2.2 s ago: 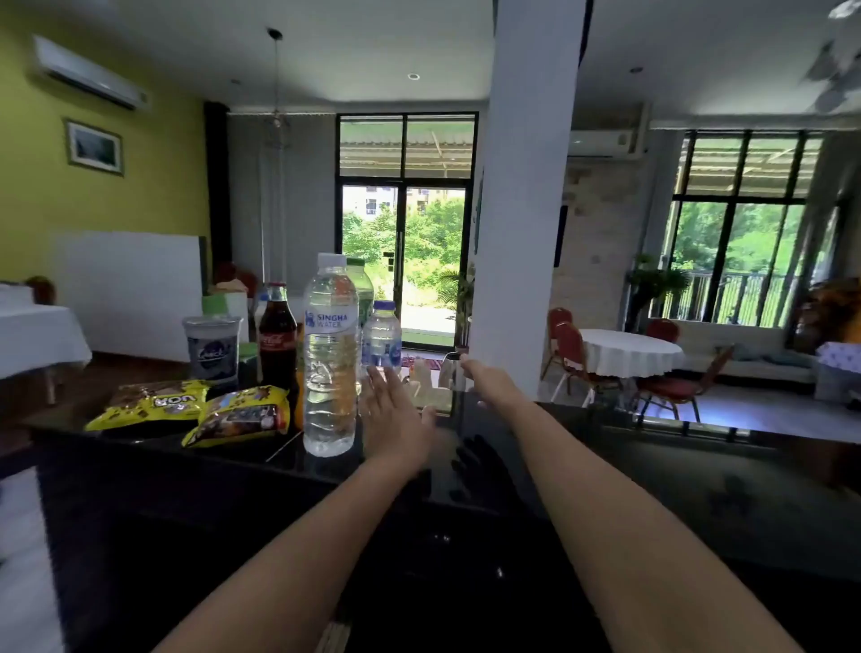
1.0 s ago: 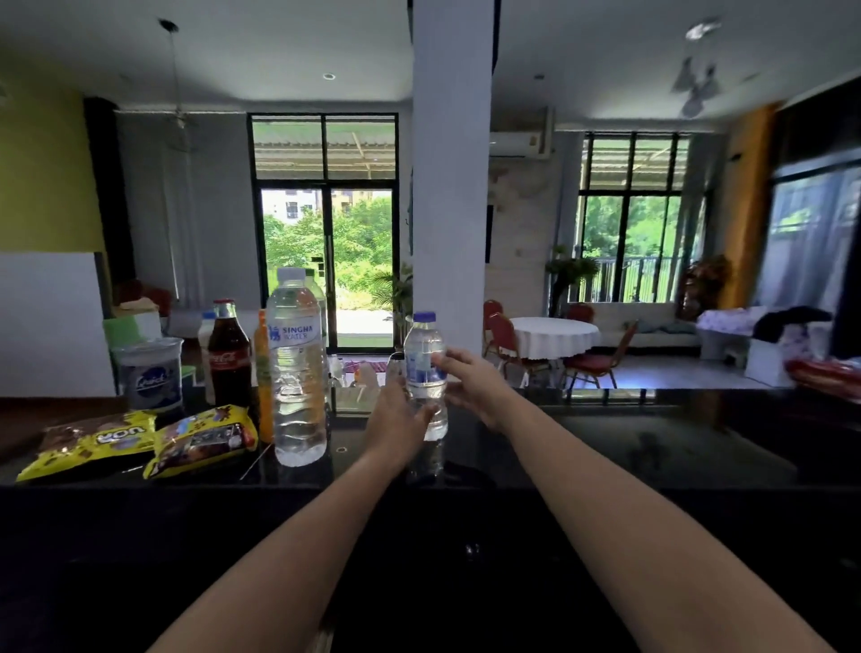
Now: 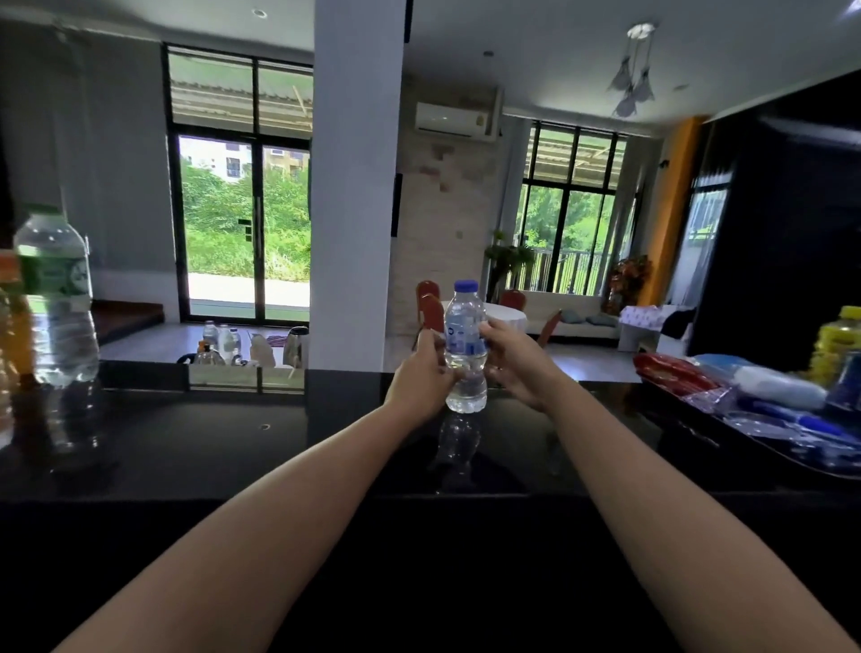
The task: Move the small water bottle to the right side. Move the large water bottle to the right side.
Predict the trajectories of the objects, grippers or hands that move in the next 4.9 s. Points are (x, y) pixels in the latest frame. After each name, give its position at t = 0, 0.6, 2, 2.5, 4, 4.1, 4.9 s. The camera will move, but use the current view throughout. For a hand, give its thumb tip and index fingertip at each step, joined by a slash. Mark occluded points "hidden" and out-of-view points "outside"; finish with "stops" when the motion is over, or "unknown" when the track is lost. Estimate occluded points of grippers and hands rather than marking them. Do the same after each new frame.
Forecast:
large Singha water bottle with white cap: outside outside outside outside (142, 288) (196, 287) (448, 336)
left hand: (465, 371)/(447, 347) (474, 387)/(466, 370) (445, 384)/(426, 358) (226, 388)/(197, 333) (118, 274)/(102, 240) (197, 274)/(178, 239) (455, 334)/(444, 308)
right hand: (479, 330)/(464, 320) (485, 390)/(479, 369) (486, 386)/(481, 368) (330, 379)/(357, 346) (94, 368)/(145, 337) (172, 364)/(210, 334) (426, 394)/(450, 374)

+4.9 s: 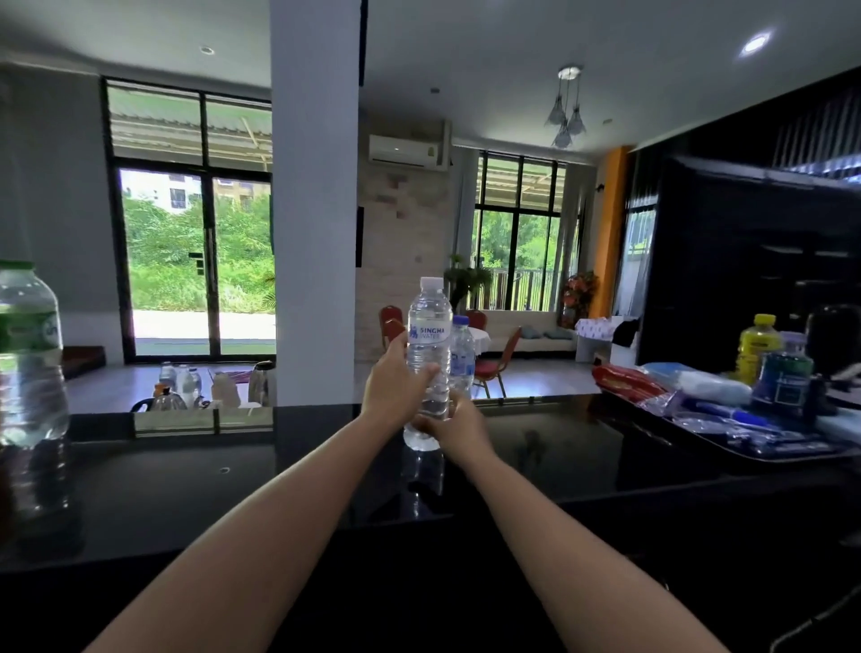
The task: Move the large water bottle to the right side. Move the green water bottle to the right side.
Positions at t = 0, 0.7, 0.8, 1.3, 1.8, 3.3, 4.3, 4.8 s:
water bottle with green label and cap: (26, 357) (26, 357) (26, 357) (26, 357) (26, 357) (176, 353) (350, 373) (376, 357)
left hand: (435, 362)/(423, 339) (427, 353)/(412, 332) (427, 353)/(412, 330) (341, 395)/(318, 358) (121, 418)/(65, 392) (184, 402)/(156, 372) (354, 459)/(329, 406) (383, 425)/(357, 381)
right hand: (412, 420)/(432, 399) (407, 399)/(434, 389) (407, 399)/(435, 389) (384, 409)/(396, 388) (210, 391)/(229, 376) (156, 329)/(178, 331) (339, 323)/(348, 272) (385, 312)/(382, 285)

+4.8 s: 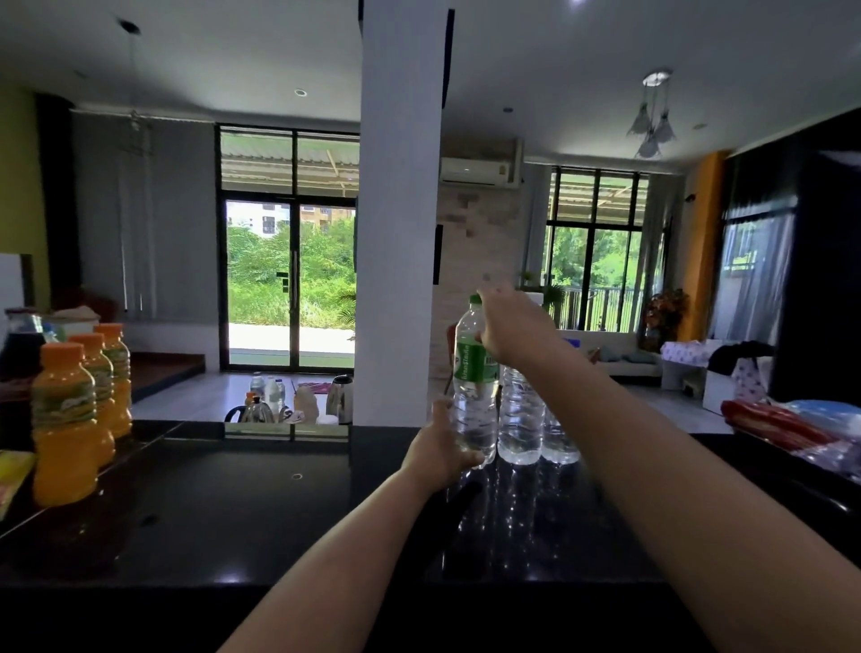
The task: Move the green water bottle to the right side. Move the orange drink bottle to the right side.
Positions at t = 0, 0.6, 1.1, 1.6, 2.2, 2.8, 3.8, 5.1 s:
orange drink bottle: (65, 425) (65, 425) (65, 425) (65, 425) (67, 425) (130, 419) (477, 434) (441, 411)
orange drink bottle: (98, 401) (98, 401) (98, 401) (98, 401) (77, 401) (88, 407) (428, 400) (429, 400)
left hand: (483, 458)/(454, 406) (459, 442)/(438, 402) (289, 434)/(270, 382) outside (65, 349)/(89, 322) (100, 351)/(102, 338) (434, 353)/(434, 335) (344, 360)/(344, 336)
right hand: (488, 332)/(485, 303) (485, 331)/(487, 286) (373, 387)/(390, 343) (174, 456)/(216, 418) (38, 465)/(86, 442) (106, 448)/(149, 425) (450, 458)/(485, 447) (399, 443)/(433, 420)

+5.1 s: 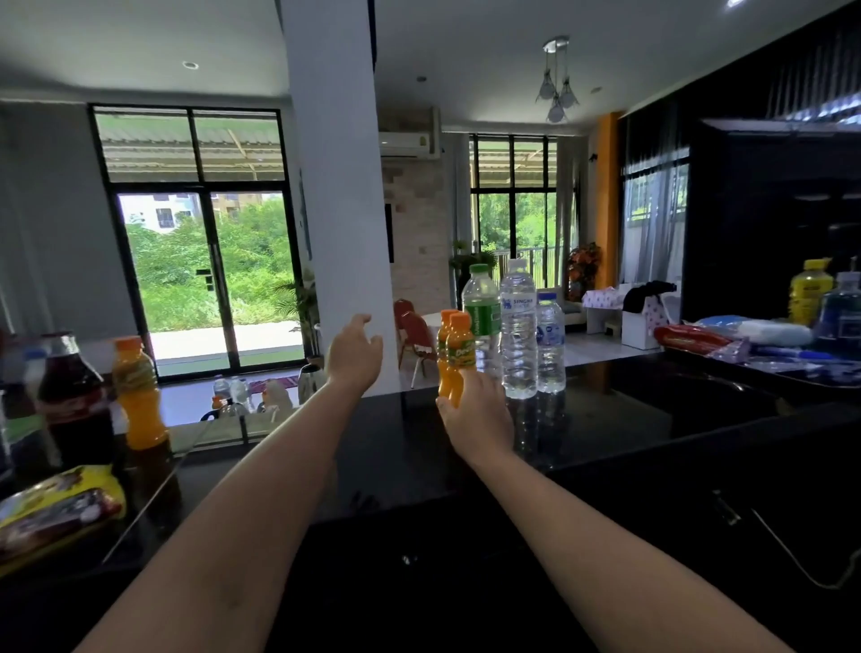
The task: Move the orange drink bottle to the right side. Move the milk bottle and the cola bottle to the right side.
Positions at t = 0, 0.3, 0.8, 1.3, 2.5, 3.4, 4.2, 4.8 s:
orange drink bottle: (139, 394) (139, 394) (139, 394) (135, 386) (476, 390) (466, 374) (470, 383) (468, 384)
left hand: (376, 335)/(367, 315) (254, 390)/(224, 377) (180, 417)/(128, 411) (175, 417)/(120, 414) (502, 437)/(471, 425) (475, 420)/(456, 410) (424, 434)/(384, 406) (182, 449)/(123, 405)
right hand: (441, 393)/(462, 371) (354, 388)/(372, 368) (205, 366)/(218, 364) (113, 356)/(129, 353) (458, 346)/(465, 336) (458, 339)/(470, 324) (453, 349)/(467, 308) (276, 414)/(293, 384)

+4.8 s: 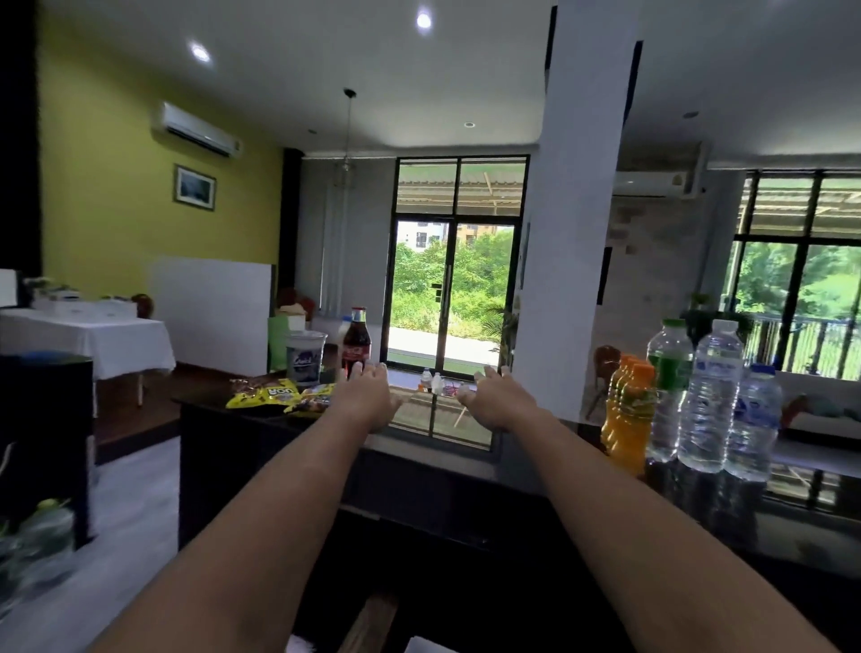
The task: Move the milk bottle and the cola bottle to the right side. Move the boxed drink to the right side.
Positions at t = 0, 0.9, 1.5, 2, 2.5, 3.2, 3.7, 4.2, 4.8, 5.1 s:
milk bottle with blue cap: (343, 347) (343, 347) (346, 356) (457, 368) (527, 394) (535, 392) (553, 391) stops
Coca-Cola glass bottle: (357, 349) (354, 352) (379, 355) (514, 366) (577, 394) stops
left hand: (401, 392)/(379, 356) (330, 323)/(333, 298) (361, 326)/(359, 319) (468, 330)/(466, 319) (543, 356)/(541, 344) (527, 383)/(550, 348) (539, 384)/(566, 344) (541, 376)/(542, 337) (493, 477)/(485, 433) (434, 586)/(433, 531)
right hand: (458, 391)/(474, 376) (348, 313)/(359, 302) (391, 316)/(398, 308) (515, 322)/(523, 310) (573, 348)/(580, 336) (571, 368)/(580, 339) (583, 364)/(589, 344) (573, 354)/(586, 320) (533, 479)/(555, 449) (519, 618)/(548, 577)

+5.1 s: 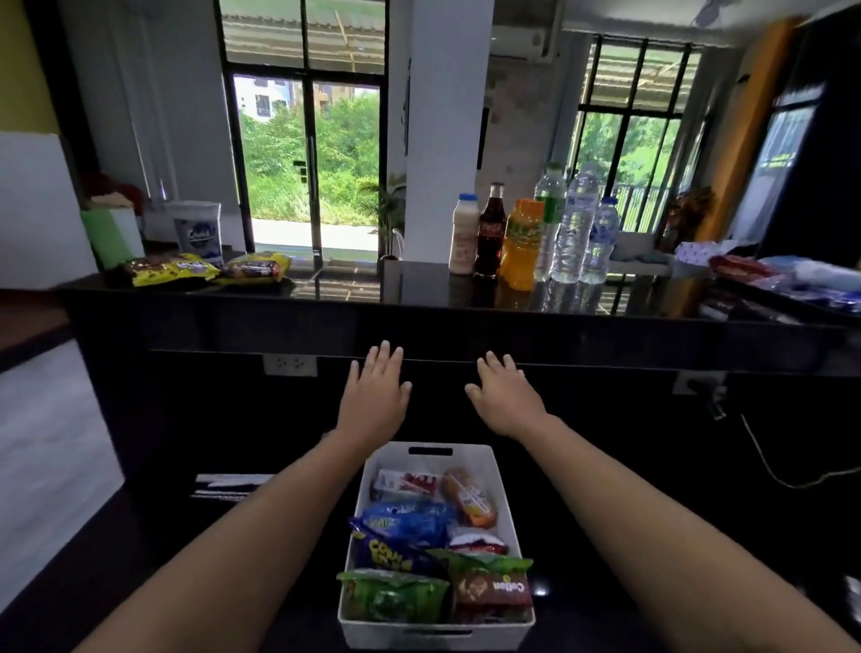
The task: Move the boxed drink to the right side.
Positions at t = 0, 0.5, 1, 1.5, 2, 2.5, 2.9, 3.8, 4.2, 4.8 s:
pink and white drink carton: (405, 486) (405, 486) (413, 487) (412, 477) (386, 375) (405, 281) (398, 287) (407, 253) (405, 242) (414, 239)
orange drink carton: (468, 498) (468, 498) (460, 484) (455, 470) (458, 373) (459, 282) (447, 284) (431, 251) (421, 240) (426, 236)
left hand: (406, 382)/(395, 349) (404, 474)/(399, 438) (384, 489)/(391, 457) (391, 483)/(394, 459) (367, 391)/(362, 359) (394, 292)/(381, 277) (376, 314)/(377, 282) (402, 257)/(406, 215) (397, 247)/(399, 209) (406, 248)/(405, 207)
right hand: (469, 386)/(482, 361) (458, 492)/(467, 464) (463, 514)/(469, 482) (453, 470)/(457, 472) (465, 382)/(462, 367) (455, 295)/(456, 281) (452, 319)/(450, 282) (433, 258)/(434, 220) (422, 253)/(429, 213) (429, 254)/(443, 211)

